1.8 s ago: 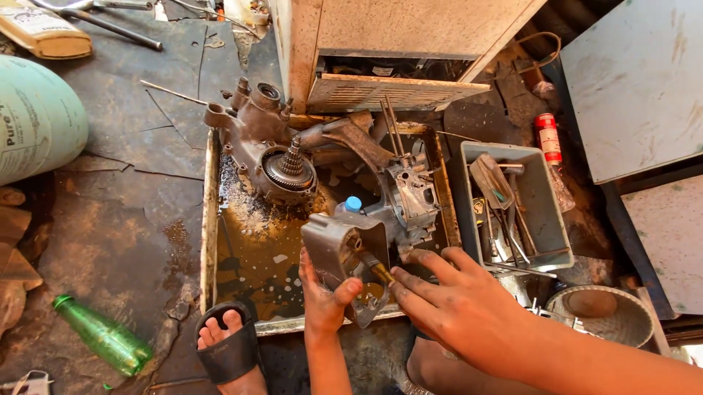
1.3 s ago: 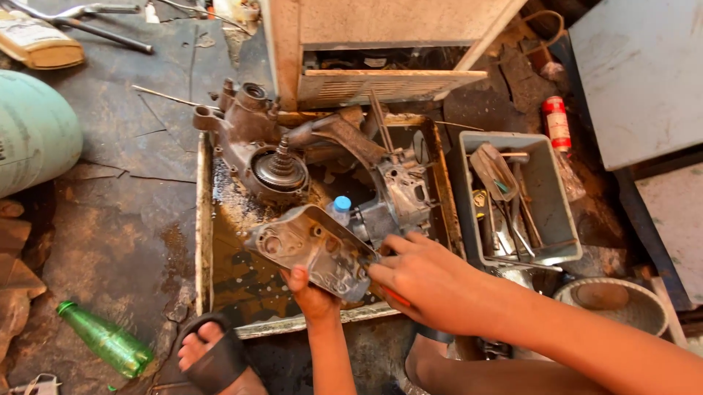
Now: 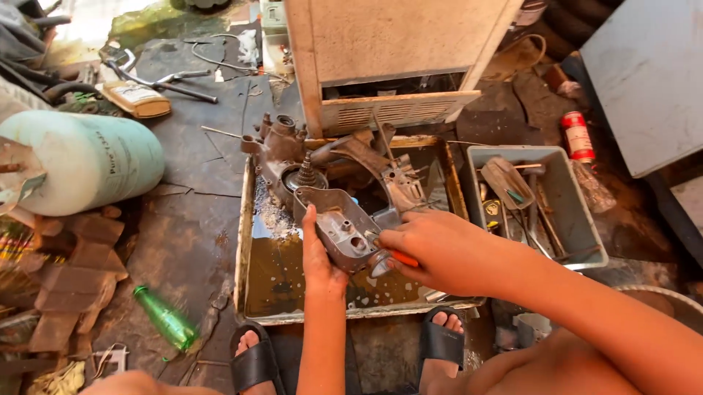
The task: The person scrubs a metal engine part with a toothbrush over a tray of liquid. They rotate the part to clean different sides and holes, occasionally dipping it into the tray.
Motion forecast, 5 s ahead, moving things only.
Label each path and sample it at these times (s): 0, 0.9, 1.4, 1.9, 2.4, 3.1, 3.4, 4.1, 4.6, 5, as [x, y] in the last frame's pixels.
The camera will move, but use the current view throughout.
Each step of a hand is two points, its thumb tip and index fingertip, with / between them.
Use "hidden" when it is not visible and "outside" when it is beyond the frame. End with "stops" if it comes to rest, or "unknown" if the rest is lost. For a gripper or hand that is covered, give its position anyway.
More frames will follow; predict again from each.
gray metal engine housing cover: [341, 227] [308, 205] [324, 227] [331, 243] [341, 236] [300, 272] [289, 269] [302, 224] [307, 206] [287, 200]
orange-handled brush: [395, 256] [363, 221] [372, 257] [377, 247] [387, 268] [358, 297] [351, 292] [364, 244] [361, 239] [387, 198]
left hand: [312, 201]/[335, 204] [317, 180]/[291, 179] [332, 202]/[330, 204] [344, 221]/[340, 223] [367, 228]/[343, 218] [317, 279]/[271, 262] [306, 271]/[258, 264] [329, 244]/[310, 220] [332, 224]/[291, 176] [309, 201]/[261, 179]
right hand: [396, 266]/[404, 259] [349, 239]/[344, 229] [350, 262]/[354, 266] [362, 250]/[360, 238] [368, 272]/[366, 270] [341, 303]/[349, 302] [342, 296]/[340, 289] [350, 244]/[347, 238] [352, 244]/[350, 234] [388, 204]/[372, 210]

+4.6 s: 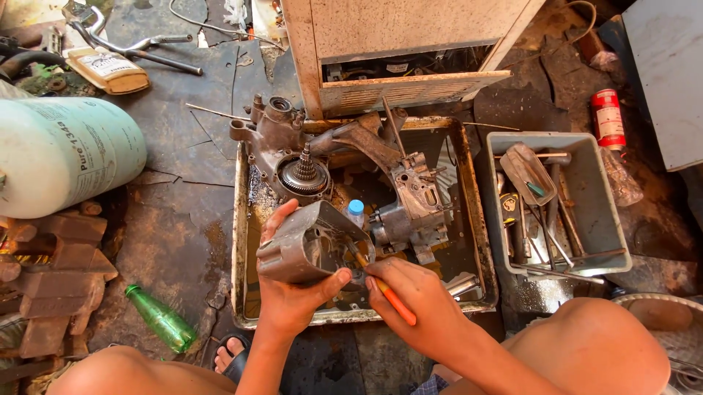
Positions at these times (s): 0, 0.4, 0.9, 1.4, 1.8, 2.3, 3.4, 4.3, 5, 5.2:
gray metal engine housing cover: [313, 246] [289, 239] [328, 258] [349, 233] [333, 253] [337, 247] [338, 251] [345, 263] [370, 260] [363, 259]
orange-handled brush: [377, 282] [407, 233] [397, 240] [412, 195] [396, 190] [365, 267] [368, 267] [355, 244] [391, 268] [390, 259]
left hand: [344, 271]/[293, 205] [316, 243]/[257, 211] [373, 285]/[290, 241] [277, 226]/[314, 209] [307, 223]/[353, 224] [307, 214]/[343, 220] [318, 220]/[349, 218] [322, 239]/[355, 237] [354, 245]/[372, 240] [345, 243]/[368, 231]
right hand: [367, 289]/[364, 274] [409, 243]/[389, 244] [364, 234]/[382, 241] [386, 205]/[398, 199] [393, 190]/[377, 187] [364, 287]/[364, 274] [364, 281]/[370, 268] [356, 272]/[352, 249] [384, 273]/[379, 257] [384, 272]/[385, 244]

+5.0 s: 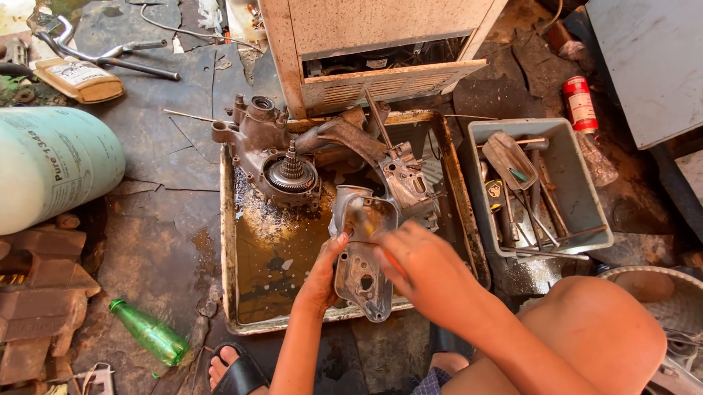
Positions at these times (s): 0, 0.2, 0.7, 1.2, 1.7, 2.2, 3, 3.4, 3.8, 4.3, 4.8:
gray metal engine housing cover: [362, 250] [356, 250] [352, 241] [341, 236] [342, 238] [339, 235] [335, 230] [336, 233] [335, 231] [330, 230] [344, 236]
orange-handled brush: [384, 252] [383, 243] [386, 243] [375, 276] [376, 288] [366, 271] [373, 273] [376, 279] [373, 270] [362, 249] [390, 270]
left hand: [346, 235]/[364, 230] [336, 234]/[358, 222] [328, 229]/[345, 216] [317, 229]/[336, 217] [317, 231]/[333, 215] [323, 233]/[328, 223] [315, 234]/[316, 223] [319, 238]/[310, 226] [320, 240]/[314, 226] [313, 236]/[318, 219] [354, 244]/[343, 218]
right hand: [378, 258]/[372, 243] [378, 256]/[377, 229] [385, 257]/[380, 241] [367, 283]/[364, 271] [367, 295]/[385, 300] [365, 284]/[380, 286] [358, 277]/[360, 273] [363, 276]/[363, 280] [358, 267]/[357, 266] [364, 263]/[351, 248] [375, 273]/[380, 278]

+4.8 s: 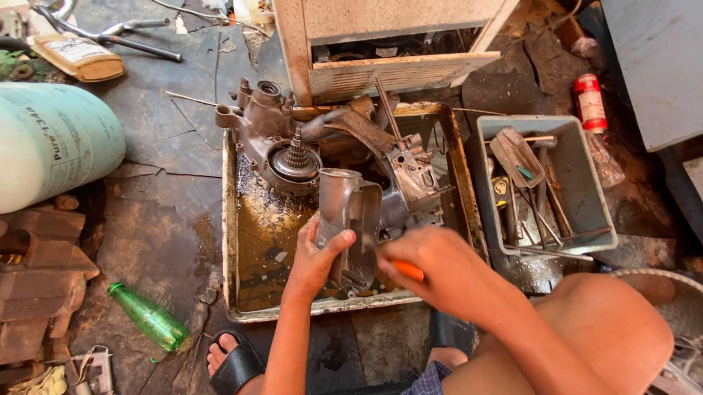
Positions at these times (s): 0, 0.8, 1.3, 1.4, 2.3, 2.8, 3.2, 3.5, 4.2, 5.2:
orange-handled brush: [398, 264] [403, 247] [402, 287] [400, 248] [382, 300] [377, 302] [390, 288] [392, 281] [388, 296] [403, 246]
left hand: [360, 236]/[348, 210] [358, 231]/[351, 211] [353, 233]/[340, 216] [353, 232]/[320, 221] [357, 241]/[359, 224] [355, 238]/[357, 219] [356, 242]/[360, 221] [356, 242]/[359, 223] [338, 235]/[333, 211] [359, 227]/[324, 209]
right hand: [383, 267]/[387, 272] [393, 251]/[387, 239] [376, 296]/[374, 292] [394, 257]/[386, 249] [363, 311]/[355, 301] [357, 307]/[357, 301] [370, 295]/[365, 283] [372, 288]/[365, 276] [364, 307]/[363, 306] [395, 248]/[388, 232]

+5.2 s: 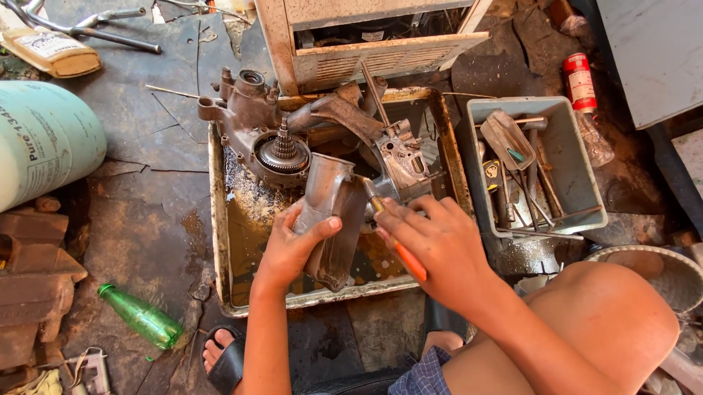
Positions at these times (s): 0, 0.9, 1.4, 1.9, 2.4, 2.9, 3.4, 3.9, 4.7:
gray metal engine housing cover: [333, 219] [332, 243] [334, 241] [335, 239] [340, 251] [338, 253] [356, 234] [349, 239] [337, 257]
orange-handled brush: [393, 235] [383, 234] [377, 239] [374, 246] [363, 255] [359, 259] [365, 253] [394, 223] [383, 256]
left hand: [348, 217]/[313, 200] [327, 209]/[336, 222] [321, 209]/[339, 220] [316, 208]/[335, 219] [316, 218]/[338, 216] [316, 220]/[346, 216] [353, 216]/[347, 198] [326, 227]/[332, 207] [307, 230]/[339, 218]
right hand: [385, 237]/[377, 221] [376, 237]/[366, 225] [369, 244]/[364, 234] [363, 247]/[361, 241] [352, 242]/[349, 233] [358, 256]/[349, 248] [369, 232]/[362, 222] [372, 215]/[364, 213] [364, 256]/[358, 242]

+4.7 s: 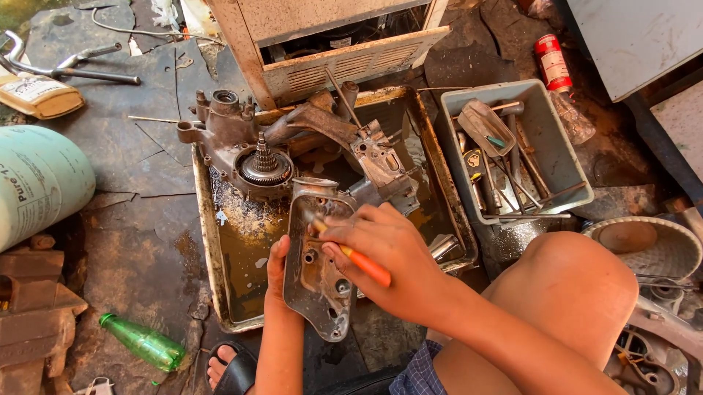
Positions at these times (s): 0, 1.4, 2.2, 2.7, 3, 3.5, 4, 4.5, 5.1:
gray metal engine housing cover: [320, 260] [311, 252] [314, 252] [316, 247] [324, 242] [318, 240] [314, 235] [322, 242] [327, 243]
orange-handled brush: [345, 251] [326, 295] [332, 297] [345, 295] [339, 294] [348, 279] [343, 262] [350, 276] [350, 276]
left hand: [286, 237]/[318, 223] [278, 227]/[331, 215] [284, 226]/[327, 218] [285, 227]/[336, 216] [297, 228]/[321, 222] [289, 227]/[306, 216] [286, 224]/[300, 210] [300, 229]/[317, 212] [304, 231]/[319, 214]
right hand: [326, 254]/[320, 241] [310, 303]/[298, 282] [308, 304]/[301, 290] [315, 307]/[327, 313] [310, 300]/[323, 308] [333, 277]/[336, 260] [365, 267]/[330, 256] [354, 272]/[329, 266] [353, 274]/[334, 268]

